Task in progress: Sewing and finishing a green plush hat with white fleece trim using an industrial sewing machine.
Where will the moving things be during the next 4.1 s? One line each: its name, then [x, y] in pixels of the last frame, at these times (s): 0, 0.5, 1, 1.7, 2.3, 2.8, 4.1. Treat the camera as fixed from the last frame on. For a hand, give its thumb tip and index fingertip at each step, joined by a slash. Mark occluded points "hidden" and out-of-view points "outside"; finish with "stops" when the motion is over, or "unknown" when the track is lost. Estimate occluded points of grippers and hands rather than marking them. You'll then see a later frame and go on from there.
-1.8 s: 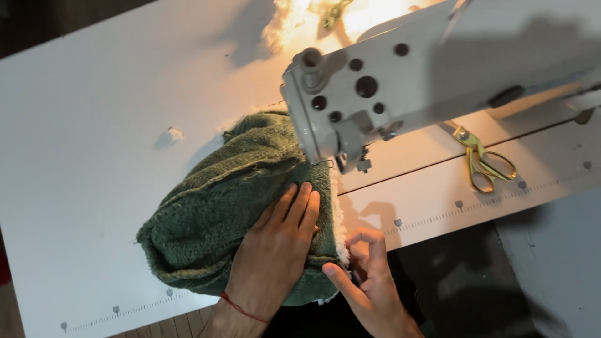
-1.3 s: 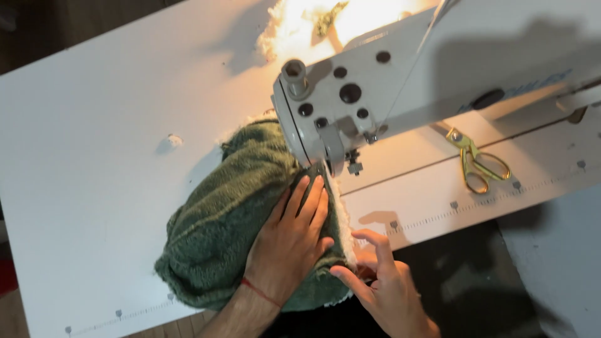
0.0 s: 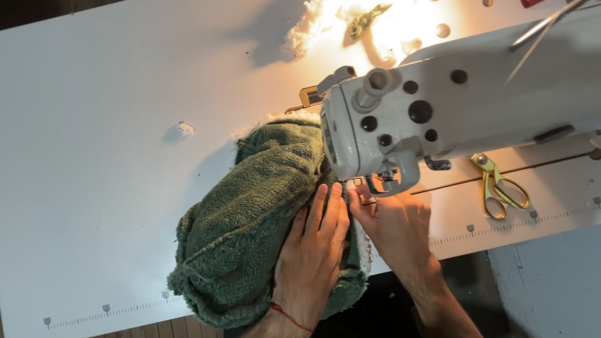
green plush hat with white fleece lining: [266, 220] [257, 222] [253, 220] [250, 211] [250, 207] [251, 197] [248, 189]
left hand: [338, 244]/[341, 202] [336, 238]/[335, 212] [331, 241]/[331, 207] [334, 251]/[332, 211] [357, 245]/[331, 197] [364, 238]/[330, 187] [335, 231]/[338, 200]
right hand: [352, 194]/[361, 190] [344, 207]/[335, 181] [342, 206]/[335, 178] [374, 223]/[372, 202] [381, 225]/[383, 208] [384, 227]/[387, 208] [347, 267]/[354, 238]

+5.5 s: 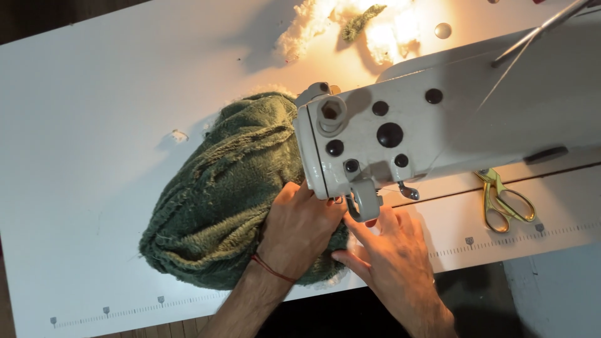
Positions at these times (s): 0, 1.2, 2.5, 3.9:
left hand: [331, 212]/[335, 209] [340, 235]/[336, 205] [345, 235]/[336, 210] [346, 239]/[337, 211]
right hand: [338, 257]/[348, 216] [473, 209]/[496, 201] [562, 198]/[550, 205] [564, 176]/[556, 164]

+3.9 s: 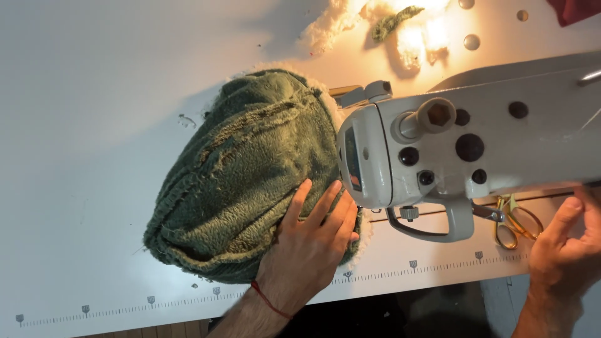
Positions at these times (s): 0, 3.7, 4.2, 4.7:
green plush hat with white fleece lining: [255, 176] [301, 197] [276, 219] [205, 253]
left hand: [356, 238]/[349, 208] [410, 247]/[394, 199] [370, 269]/[371, 223] [302, 297]/[303, 253]

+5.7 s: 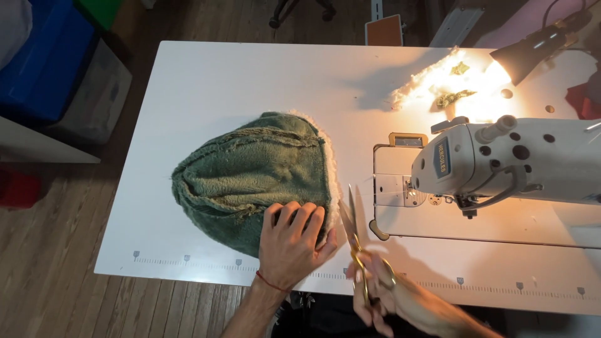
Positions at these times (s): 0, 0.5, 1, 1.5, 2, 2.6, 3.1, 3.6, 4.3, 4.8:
green plush hat with white fleece lining: [258, 181] [254, 176] [266, 189] [291, 198] [290, 208] [276, 220] [268, 222] [273, 219] [274, 217] [291, 217]
gold-handled scissors: [359, 255] [392, 247] [438, 285] outside stops
left hand: [331, 229]/[319, 211] [308, 240]/[299, 224] [310, 245]/[298, 241] [309, 254]/[298, 249] [302, 268]/[295, 263] [263, 268]/[261, 252] [273, 261]/[271, 249] [298, 254]/[291, 239] [332, 266]/[322, 255] [321, 266]/[314, 251]
right hand: [384, 269]/[357, 279] [388, 252]/[371, 263] [401, 261]/[400, 241] [321, 239]/[322, 244] [331, 237]/[328, 229] [325, 254]/[305, 245] [337, 232]/[328, 225] [358, 234]/[349, 218] [337, 243]/[338, 217] [349, 235]/[349, 227]

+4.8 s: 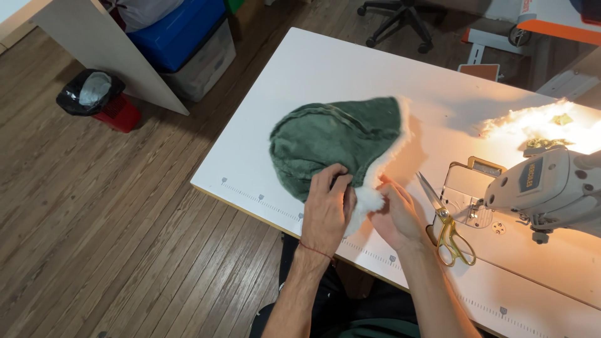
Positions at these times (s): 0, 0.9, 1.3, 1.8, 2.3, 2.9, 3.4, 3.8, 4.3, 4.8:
green plush hat with white fleece lining: [336, 150] [350, 158] [346, 153] [350, 159] [339, 153] [342, 158] [347, 170] [349, 185] [289, 220] [203, 319]
left hand: [350, 190]/[347, 177] [343, 185]/[341, 180] [343, 184]/[345, 182] [343, 186]/[344, 179] [351, 190]/[347, 176] [334, 196]/[336, 186] [338, 202]/[337, 168] [342, 208]/[347, 201] [281, 243]/[268, 220] [192, 329]/[198, 319]
right hand: [379, 189]/[381, 183] [371, 186]/[364, 175] [362, 196]/[365, 179] [370, 195]/[379, 172] [374, 197]/[371, 180] [369, 207]/[367, 178] [365, 194]/[359, 188] [364, 224]/[365, 180] [323, 237]/[314, 215] [217, 336]/[194, 306]

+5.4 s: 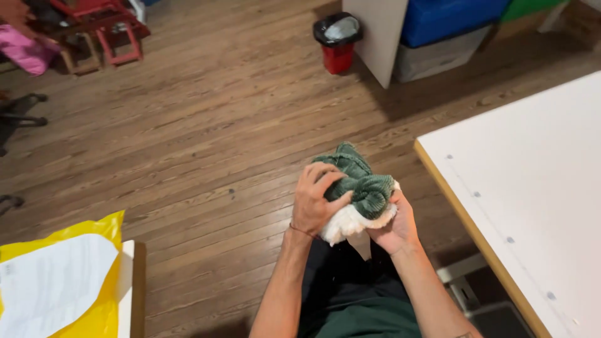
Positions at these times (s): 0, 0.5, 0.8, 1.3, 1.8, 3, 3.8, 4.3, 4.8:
green plush hat with white fleece lining: [357, 194] [342, 182] [336, 157] [325, 130] [324, 137] [315, 138] [312, 124] [320, 137] [314, 126]
left hand: [348, 192]/[341, 175] [326, 184]/[325, 176] [324, 163]/[324, 157] [312, 138]/[310, 122] [314, 132]/[311, 128] [311, 116]/[299, 110] [302, 123]/[298, 120] [322, 141]/[320, 137] [312, 132]/[308, 122]
right hand: [386, 193]/[370, 179] [352, 188]/[351, 169] [350, 176]/[345, 172] [340, 128]/[331, 129] [330, 139]/[330, 126] [323, 142]/[314, 137] [331, 127]/[325, 129] [325, 127]/[323, 106] [325, 117]/[327, 105]

